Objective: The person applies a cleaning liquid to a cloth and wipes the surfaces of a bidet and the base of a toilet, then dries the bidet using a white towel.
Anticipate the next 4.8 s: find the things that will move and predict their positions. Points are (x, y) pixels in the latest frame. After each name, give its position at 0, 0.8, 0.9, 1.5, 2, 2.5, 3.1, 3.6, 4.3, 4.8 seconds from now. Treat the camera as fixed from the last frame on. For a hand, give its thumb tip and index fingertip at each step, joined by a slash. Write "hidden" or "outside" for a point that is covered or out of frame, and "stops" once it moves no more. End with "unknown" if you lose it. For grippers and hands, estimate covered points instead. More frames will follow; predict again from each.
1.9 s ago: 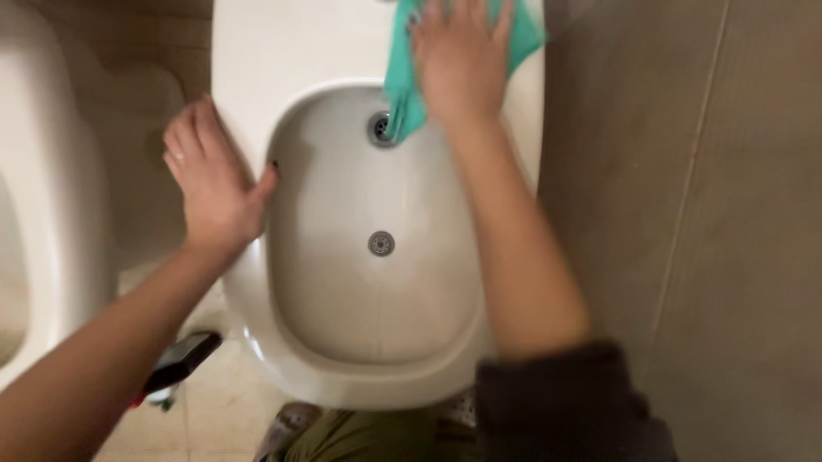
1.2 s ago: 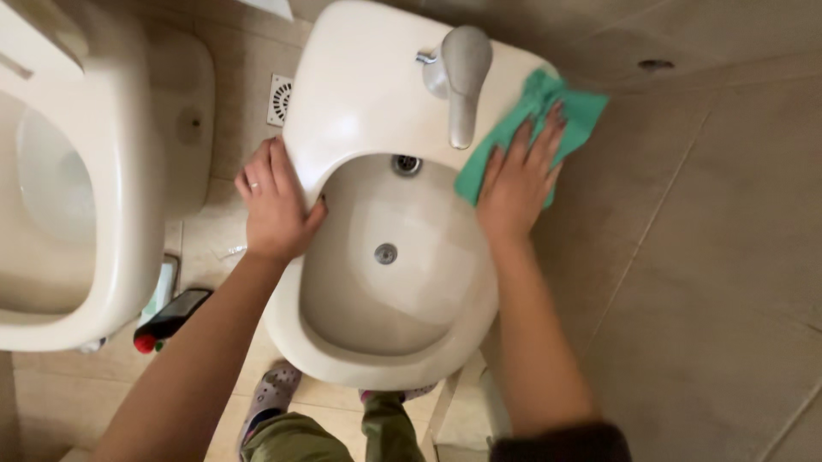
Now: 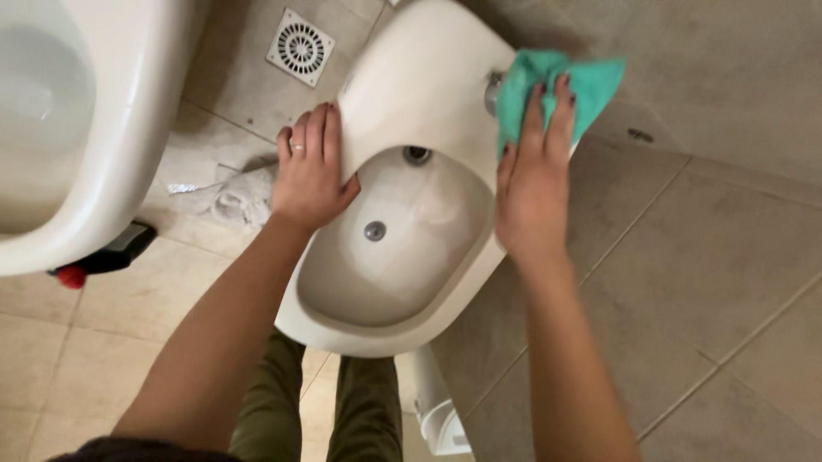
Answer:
green cleaning cloth: (555, 96) (533, 90) (532, 89) (544, 167) (472, 147) (490, 58) (506, 117) (378, 129) (397, 92) (392, 113)
left hand: (358, 178)/(329, 106) (365, 236)/(355, 219) (363, 239)/(354, 223) (355, 231)/(354, 226) (348, 268)/(349, 263) (335, 258)/(335, 253) (258, 252)/(256, 247) (290, 241)/(265, 227) (289, 241)/(265, 230) (283, 241)/(268, 228)
right hand: (517, 147)/(542, 92) (477, 113)/(490, 97) (483, 106)/(492, 74) (569, 117)/(544, 118) (452, 180)/(454, 141) (475, 108)/(483, 69) (490, 156)/(490, 120) (383, 153)/(380, 102) (384, 84)/(400, 36) (362, 130)/(378, 74)

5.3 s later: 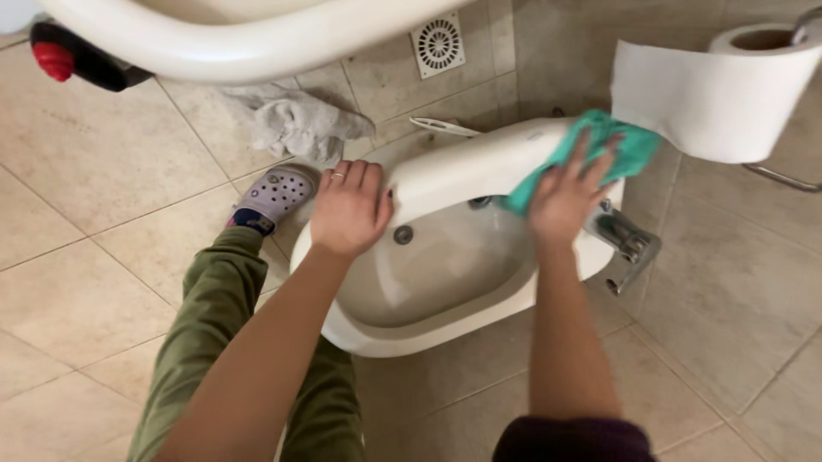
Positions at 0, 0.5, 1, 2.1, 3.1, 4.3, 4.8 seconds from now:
green cleaning cloth: (588, 154) (516, 143) (334, 187) (376, 172) (363, 166) (523, 98) (504, 102)
white toilet paper roll: (745, 92) (745, 92) (745, 92) (711, 88) (715, 69) stops
left hand: (387, 196)/(376, 175) (304, 184)/(310, 183) (290, 187)/(291, 180) (369, 218)/(365, 179) (357, 217)/(354, 178) (289, 183)/(308, 193) (364, 173)/(355, 155)
right hand: (542, 164)/(573, 122) (467, 194)/(481, 149) (310, 229)/(312, 195) (742, 89)/(756, 89) (419, 198)/(418, 171) (495, 134)/(501, 114) (480, 136)/(510, 103)

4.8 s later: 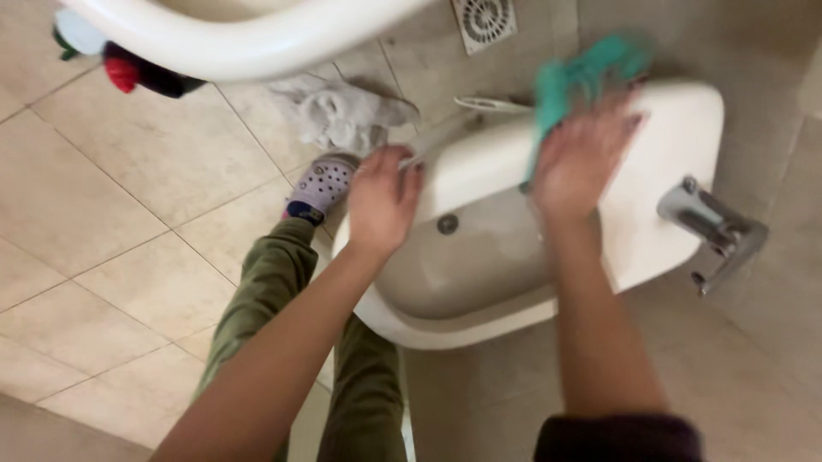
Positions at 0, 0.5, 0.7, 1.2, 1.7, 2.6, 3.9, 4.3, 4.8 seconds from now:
green cleaning cloth: (584, 87) (675, 137) (722, 94) (674, 104) (577, 81) (552, 176) (440, 210) (369, 233) (540, 167)
left hand: (414, 171)/(405, 152) (507, 187)/(488, 119) (510, 186)/(495, 116) (505, 185)/(489, 117) (487, 170)/(487, 109) (319, 187)/(330, 188) (330, 185)/(339, 184) (330, 186)/(339, 186) (404, 170)/(402, 169)
right hand: (551, 128)/(592, 87) (603, 155)/(666, 144) (669, 106)/(731, 91) (618, 64)/(633, 76) (543, 149)/(560, 102) (524, 156)/(540, 160) (428, 203)/(444, 208) (368, 280)/(356, 249) (544, 140)/(546, 141)

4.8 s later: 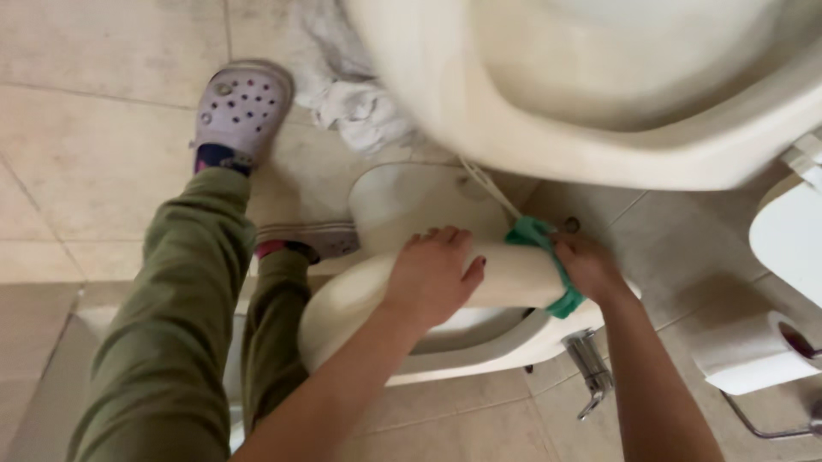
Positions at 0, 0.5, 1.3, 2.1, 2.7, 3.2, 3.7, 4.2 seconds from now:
green cleaning cloth: (546, 257) (528, 240) (559, 231) (460, 259) (422, 276) (564, 267) (477, 259) (450, 233)
left hand: (477, 263)/(464, 249) (504, 256)/(485, 243) (434, 240)/(443, 245) (387, 249)/(403, 257) (414, 323)/(393, 302) (391, 330)/(380, 296) (385, 307)/(403, 255) (338, 214)/(341, 204)
right hand: (563, 241)/(555, 233) (522, 217)/(521, 220) (524, 215)/(518, 210) (445, 249)/(455, 250) (400, 266)/(404, 270) (544, 254)/(550, 255) (459, 248)/(466, 257) (411, 261)/(421, 251)

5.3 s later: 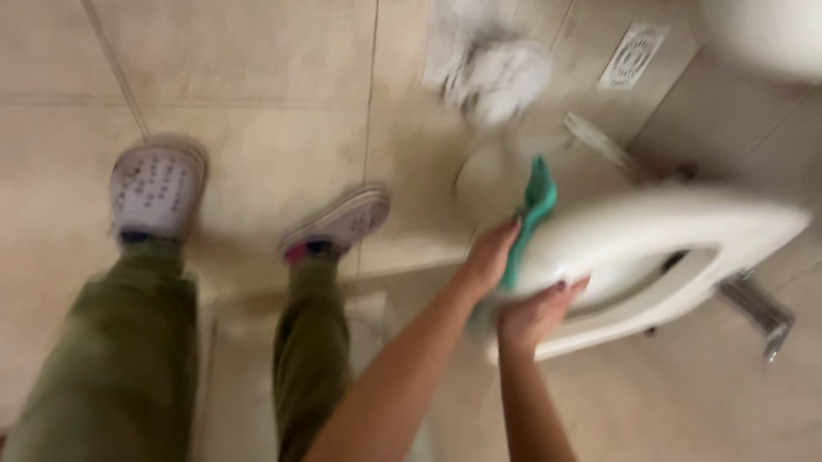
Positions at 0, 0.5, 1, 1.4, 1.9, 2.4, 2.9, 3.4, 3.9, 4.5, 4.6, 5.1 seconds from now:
green cleaning cloth: (527, 221) (463, 287) (472, 284) (528, 237) (443, 284) (443, 293) (467, 281) (530, 234) (534, 302) (536, 288) (549, 286) (546, 233)
left hand: (520, 214)/(530, 212) (468, 283)/(485, 283) (469, 300)/(480, 279) (501, 263)/(518, 248) (432, 313)/(440, 309) (439, 304)/(453, 294) (459, 296)/(470, 284) (521, 261)/(542, 249) (574, 335)/(583, 298) (614, 303)/(625, 263) (615, 308)/(631, 266) (541, 258)/(535, 247)
right hand: (563, 279)/(590, 255) (581, 303)/(590, 283) (562, 317)/(570, 285) (561, 321)/(561, 288) (544, 296)/(552, 280) (549, 313)/(542, 292) (548, 313)/(541, 290) (547, 312)/(543, 287) (550, 332)/(541, 308) (556, 329)/(543, 308) (557, 328)/(542, 307) (556, 310)/(552, 289)

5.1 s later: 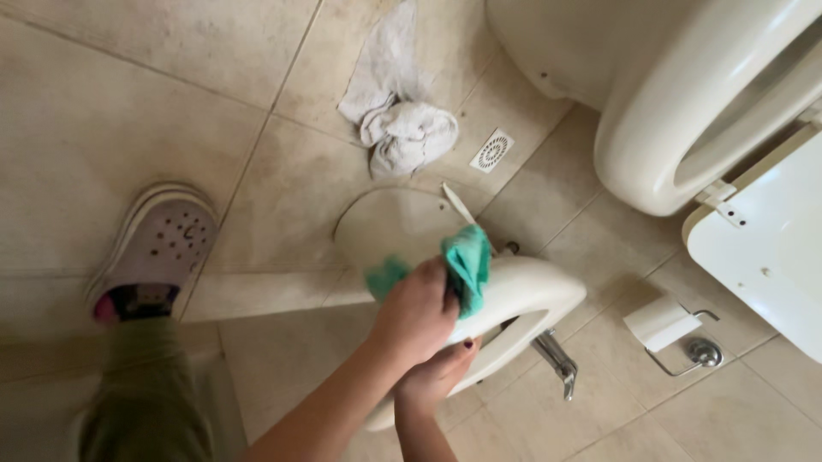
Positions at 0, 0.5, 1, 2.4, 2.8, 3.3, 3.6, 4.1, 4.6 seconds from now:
green cleaning cloth: (456, 267) (355, 312) (420, 243) (372, 267) (409, 237) (416, 230) (377, 283) (462, 259) (406, 283)
left hand: (451, 291)/(445, 280) (359, 324)/(377, 332) (413, 262)/(417, 274) (366, 280)/(363, 260) (389, 246)/(407, 241) (403, 242)/(417, 233) (382, 305)/(383, 261) (444, 300)/(477, 262) (445, 319)/(459, 311)
right hand: (464, 343)/(458, 318) (456, 354)/(458, 326) (460, 329)/(466, 306) (457, 299)/(455, 277) (458, 301)/(454, 279) (471, 300)/(465, 277) (469, 298)/(469, 274) (450, 304)/(473, 289) (391, 283)/(420, 276)

